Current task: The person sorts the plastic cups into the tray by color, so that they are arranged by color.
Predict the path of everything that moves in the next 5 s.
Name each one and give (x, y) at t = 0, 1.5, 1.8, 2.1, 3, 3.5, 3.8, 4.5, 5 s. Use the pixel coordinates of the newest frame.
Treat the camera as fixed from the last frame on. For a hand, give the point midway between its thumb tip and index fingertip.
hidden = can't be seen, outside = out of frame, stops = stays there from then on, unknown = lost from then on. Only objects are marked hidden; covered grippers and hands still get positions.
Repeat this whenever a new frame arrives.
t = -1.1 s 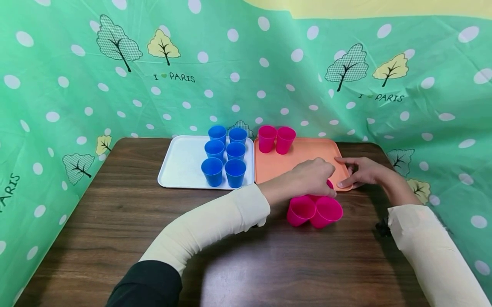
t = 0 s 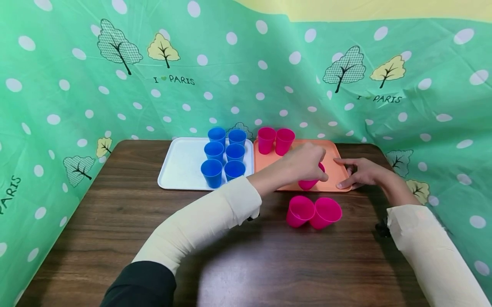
pink plastic cup: (311, 179) (272, 162) (269, 161) (269, 161) (267, 162) (267, 153) stops
left hand: (330, 174) (293, 156) (290, 153) (290, 152) (288, 151) (295, 154) (299, 160) (304, 166) (311, 179)

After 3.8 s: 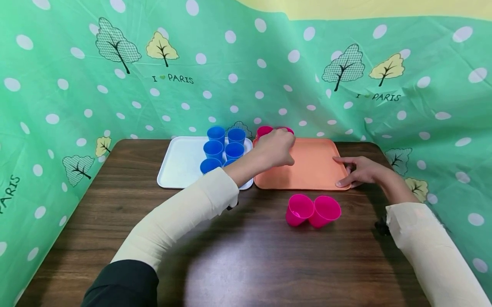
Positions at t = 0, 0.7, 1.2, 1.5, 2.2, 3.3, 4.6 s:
pink plastic cup: (299, 210) (299, 210) (299, 210) (299, 210) (298, 211) (296, 203) (272, 174)
left hand: (298, 159) (303, 165) (310, 178) (315, 186) (318, 207) (312, 202) (292, 173)

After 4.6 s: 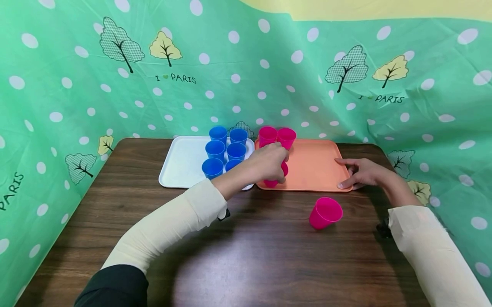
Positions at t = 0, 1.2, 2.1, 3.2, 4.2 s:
pink plastic cup: (274, 175) (268, 176) (261, 172) stops
left hand: (294, 174) (290, 172) (302, 178) (325, 203) (340, 217)

